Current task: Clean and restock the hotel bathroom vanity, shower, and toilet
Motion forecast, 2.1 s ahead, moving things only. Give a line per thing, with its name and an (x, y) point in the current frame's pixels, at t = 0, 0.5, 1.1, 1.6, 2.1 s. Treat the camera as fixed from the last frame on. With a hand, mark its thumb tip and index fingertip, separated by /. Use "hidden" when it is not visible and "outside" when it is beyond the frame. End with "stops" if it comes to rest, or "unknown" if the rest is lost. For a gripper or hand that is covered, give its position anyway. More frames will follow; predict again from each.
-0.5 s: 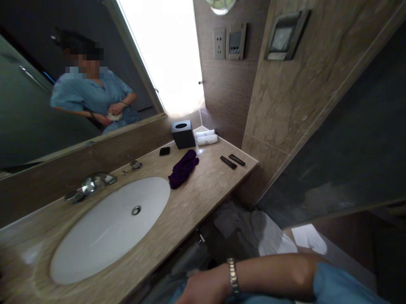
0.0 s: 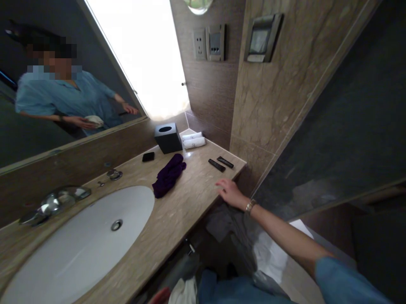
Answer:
small black toiletry tube: (225, 161) (220, 157) (274, 163) (390, 236) outside
small black toiletry tube: (216, 165) (216, 165) (229, 162) (359, 229) outside
right hand: (216, 192)/(214, 188) (225, 165)/(224, 159) (269, 175)/(271, 170) (369, 249)/(356, 237) outside

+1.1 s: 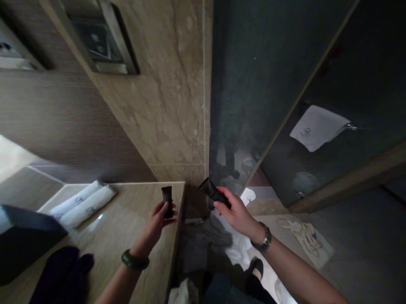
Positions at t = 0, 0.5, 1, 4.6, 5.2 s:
small black toiletry tube: (214, 193) (289, 183) (318, 163) hidden hidden
small black toiletry tube: (167, 202) (276, 186) (301, 173) (279, 142) (324, 175)
left hand: (172, 202)/(175, 202) (284, 188)/(276, 189) (313, 171)/(306, 174) (276, 136)/(275, 143) (336, 167)/(321, 173)
right hand: (216, 201)/(214, 191) (286, 196)/(277, 191) (309, 170)/(301, 171) unknown

